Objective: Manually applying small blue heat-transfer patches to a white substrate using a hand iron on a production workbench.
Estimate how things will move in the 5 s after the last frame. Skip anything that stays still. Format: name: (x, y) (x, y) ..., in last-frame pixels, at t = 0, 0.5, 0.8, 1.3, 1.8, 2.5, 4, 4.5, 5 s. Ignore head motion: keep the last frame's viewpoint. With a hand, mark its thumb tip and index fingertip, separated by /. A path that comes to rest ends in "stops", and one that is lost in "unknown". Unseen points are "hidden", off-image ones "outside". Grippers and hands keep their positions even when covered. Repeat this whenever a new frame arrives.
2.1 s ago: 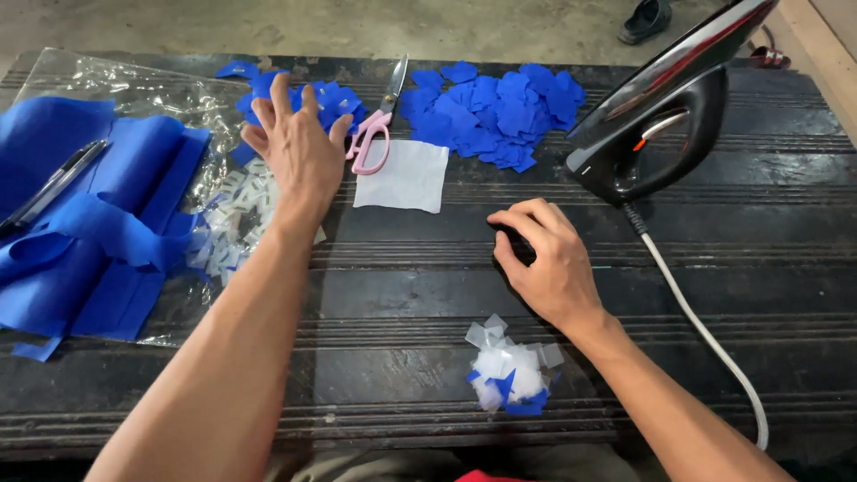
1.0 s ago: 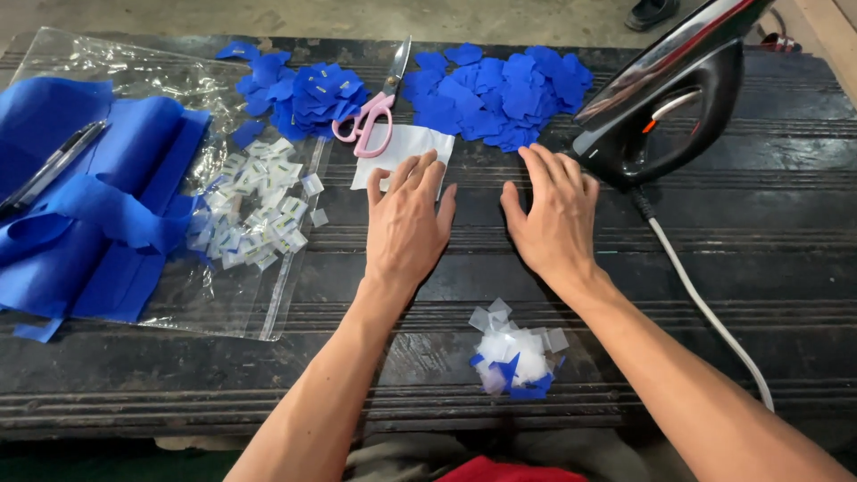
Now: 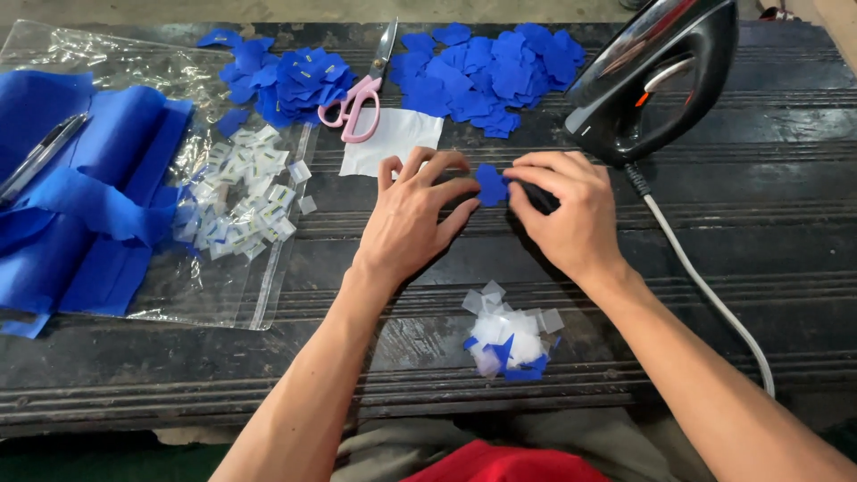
small blue fabric patch: (490, 185) (478, 181) stops
small translucent transfer label: (300, 171) (300, 171) (300, 171) hidden hidden (485, 182) (489, 179) (478, 184) (478, 184)
left hand: (474, 203)/(475, 192) (466, 195)/(463, 182) (437, 171)/(437, 167) (320, 176)/(315, 171) (351, 161)/(360, 141) (484, 177)/(483, 157) (467, 170)/(482, 140) (471, 196)/(465, 176) (471, 197)/(465, 176)
right hand: (512, 185)/(507, 177) (492, 189)/(493, 180) (490, 190)/(489, 182) (489, 190)/(488, 188) (488, 189)/(489, 184) (494, 181)/(497, 179) (491, 186)/(494, 181) (484, 191)/(480, 181) (480, 193)/(480, 171)

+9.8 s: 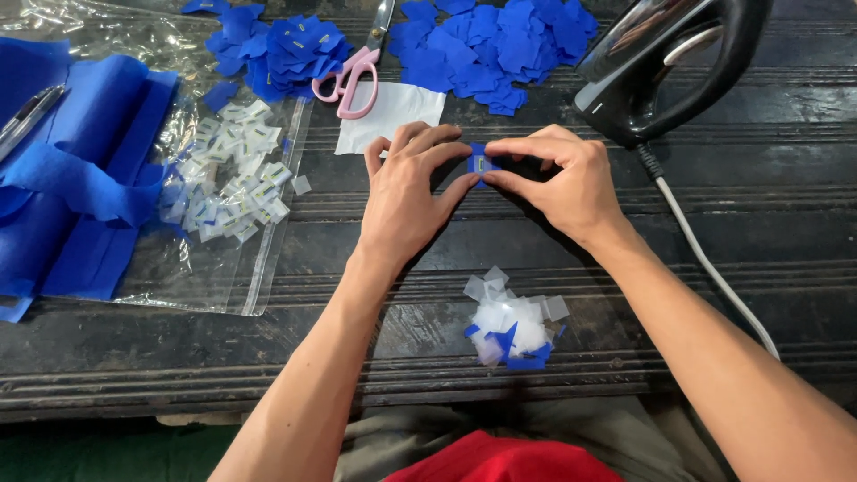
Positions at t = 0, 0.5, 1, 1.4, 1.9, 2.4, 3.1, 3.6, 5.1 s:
black and chrome clothes iron: (674, 54) (674, 54) (674, 54) (674, 54) (674, 54) (674, 54) (674, 54) (674, 54) (598, 91)
white square pressing cloth: (390, 118) (390, 118) (390, 118) (396, 126) (431, 118) (486, 139) (489, 171) stops
left hand: (476, 178)/(469, 155) (475, 177)/(469, 155) (455, 155)/(446, 131) (412, 169)/(407, 121) (441, 145)/(446, 139) (544, 197)/(510, 160) (491, 191)/(455, 145) stops
right hand: (483, 175)/(487, 143) (484, 177)/(486, 143) (487, 177)/(494, 145) (488, 175)/(494, 149) (490, 165)/(500, 138) (530, 125)/(514, 135) (517, 144)/(520, 152) (507, 170)/(514, 161) (619, 51)/(647, 44)

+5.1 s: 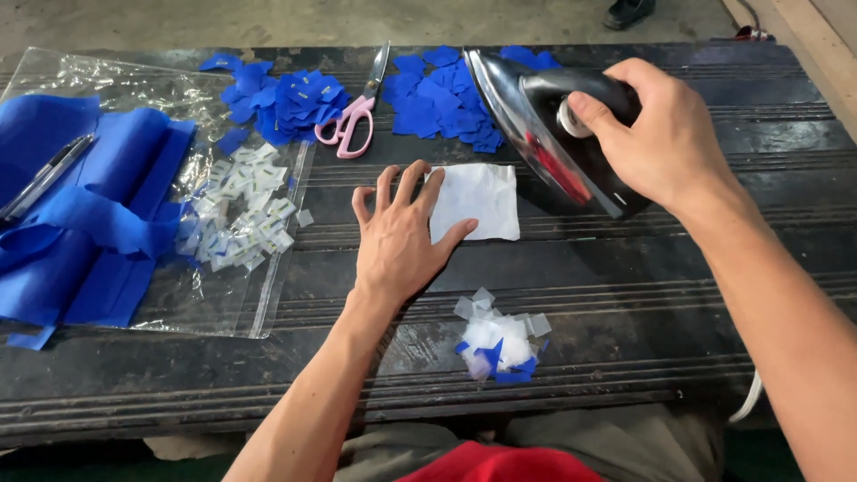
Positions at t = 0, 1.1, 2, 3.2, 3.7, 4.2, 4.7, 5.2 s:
black and chrome clothes iron: (562, 131) (557, 198) (560, 197) (563, 199) (583, 156) (647, 72) (655, 76) (657, 75)
white square pressing cloth: (473, 202) (466, 193) (467, 195) (467, 196) (470, 195) (471, 193) (471, 190) (469, 185)
left hand: (473, 222)/(440, 178) (476, 220)/(439, 170) (479, 225)/(438, 171) (479, 226)/(437, 168) (479, 226)/(437, 169) (480, 226)/(438, 167) (489, 236)/(465, 177) (470, 222)/(462, 199)
right hand: (577, 99)/(601, 93) (541, 184)/(576, 165) (544, 180)/(579, 159) (551, 183)/(580, 155) (580, 130)/(601, 113) (688, 59)/(689, 80) (696, 79)/(686, 121) (514, 194)/(516, 182)

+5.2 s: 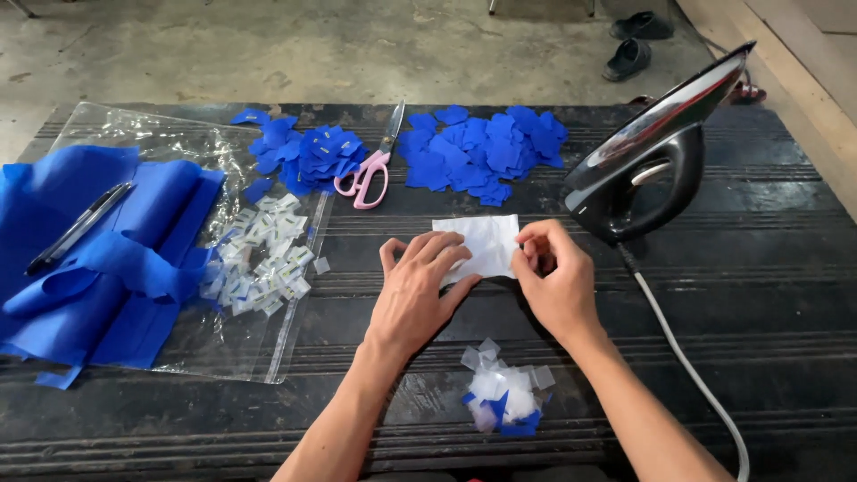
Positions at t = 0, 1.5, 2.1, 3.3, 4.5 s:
white square pressing cloth: (477, 246) (430, 222) (412, 206) (403, 210) (403, 210)
left hand: (476, 281)/(469, 258) (428, 259)/(422, 239) (427, 236)/(409, 221) (466, 265)/(467, 241) (466, 266)/(465, 243)
right hand: (518, 254)/(520, 244) (502, 261)/(486, 255) (504, 260)/(487, 251) (478, 258)/(483, 243) (483, 253)/(483, 248)

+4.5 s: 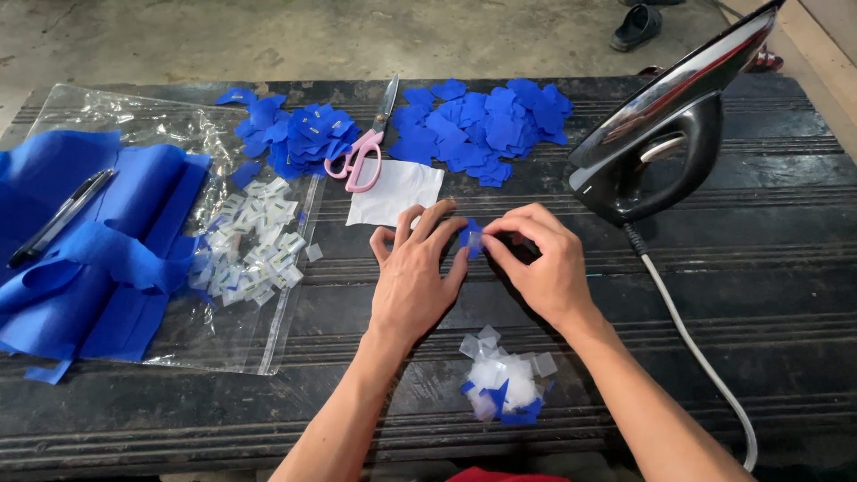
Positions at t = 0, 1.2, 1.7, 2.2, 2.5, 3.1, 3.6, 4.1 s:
small blue fabric patch: (471, 237) (462, 231) (462, 240) (457, 233) (388, 152) (316, 121) stops
small translucent transfer label: (477, 238) (493, 315) stops
left hand: (465, 250)/(464, 225) (470, 247)/(453, 198) (456, 243)/(442, 199) (444, 230)/(436, 205) (374, 157)/(373, 155) (309, 115)/(302, 108) (427, 220)/(431, 204) (422, 219)/(427, 214)
right hand: (483, 235)/(483, 230) (469, 233)/(468, 208) (463, 245)/(465, 220) (478, 230)/(467, 215) (491, 228)/(475, 217) (489, 232)/(471, 221) (490, 203)/(479, 190) (454, 189)/(459, 167)

